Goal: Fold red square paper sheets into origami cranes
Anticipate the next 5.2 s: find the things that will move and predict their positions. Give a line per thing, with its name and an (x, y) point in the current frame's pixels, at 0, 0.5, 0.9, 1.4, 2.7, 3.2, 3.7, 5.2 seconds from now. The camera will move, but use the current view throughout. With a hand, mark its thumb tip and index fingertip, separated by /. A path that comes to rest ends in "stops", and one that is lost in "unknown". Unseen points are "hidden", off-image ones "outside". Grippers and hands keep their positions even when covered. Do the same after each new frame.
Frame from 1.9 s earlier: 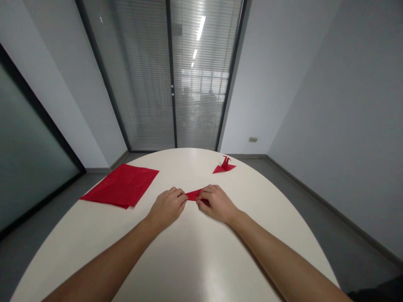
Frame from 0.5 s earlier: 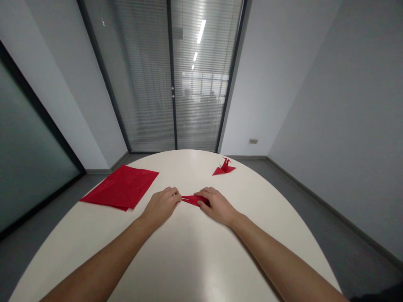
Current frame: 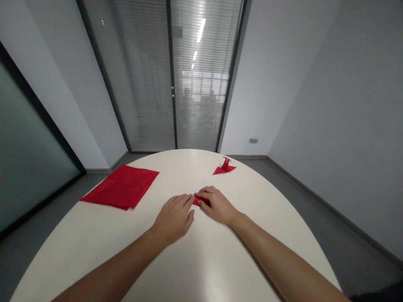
partly folded red paper crane: (196, 200) (194, 196) (193, 196) (194, 210) (195, 211) (196, 212) (196, 211) (195, 207)
left hand: (192, 209)/(195, 198) (192, 212)/(190, 195) (189, 207)/(187, 195) (185, 204)/(191, 199) (189, 203)/(194, 203) (188, 205)/(193, 194) (187, 205)/(187, 183) (186, 201)/(193, 200)
right hand: (199, 201)/(193, 196) (199, 200)/(194, 191) (199, 203)/(195, 195) (202, 204)/(191, 202) (197, 199)/(200, 206) (197, 199)/(200, 206) (197, 202)/(200, 203) (200, 201)/(192, 196)

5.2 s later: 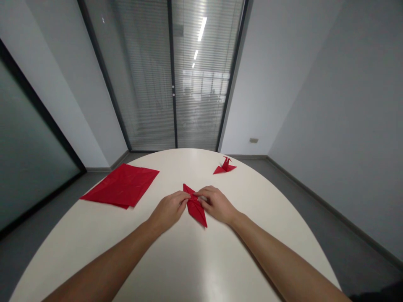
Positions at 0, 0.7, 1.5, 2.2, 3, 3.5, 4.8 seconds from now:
partly folded red paper crane: (195, 206) (197, 197) (192, 195) (194, 206) (197, 207) (197, 204) (195, 204)
left hand: (186, 200)/(193, 199) (189, 204)/(196, 193) (192, 192)/(189, 195) (190, 199)/(193, 195) (189, 199)/(193, 200) (193, 200)/(192, 192) (191, 196)/(191, 196)

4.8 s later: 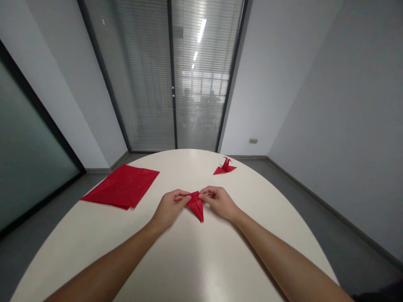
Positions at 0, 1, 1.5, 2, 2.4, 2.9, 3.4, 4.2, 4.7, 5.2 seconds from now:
left hand: (192, 197)/(192, 197) (193, 198)/(194, 200) (191, 197)/(192, 200) (189, 201)/(192, 200) (189, 206)/(196, 203) (189, 205)/(194, 205) (189, 206)/(191, 206) (188, 202)/(189, 201) (188, 203)/(194, 201) (187, 204)/(195, 198)
right hand: (199, 196)/(198, 197) (198, 198)/(197, 198) (198, 199)/(195, 193) (202, 201)/(194, 198) (204, 198)/(196, 198) (204, 207)/(194, 199) (202, 201)/(198, 201) (201, 199)/(203, 202) (203, 200)/(197, 198) (204, 203)/(196, 195)

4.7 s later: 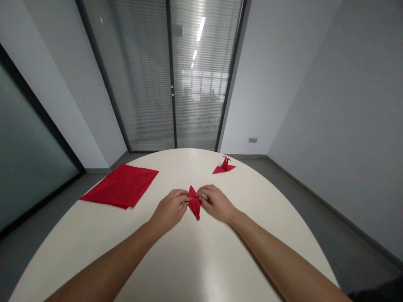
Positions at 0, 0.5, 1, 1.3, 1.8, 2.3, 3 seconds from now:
partly folded red paper crane: (194, 203) (193, 203) (191, 201) (192, 194) stops
left hand: (186, 202)/(193, 200) (185, 203)/(193, 197) (182, 203)/(194, 196) (188, 199)/(193, 197) (188, 194)/(191, 195) (190, 194)/(189, 191) (191, 196)/(190, 194)

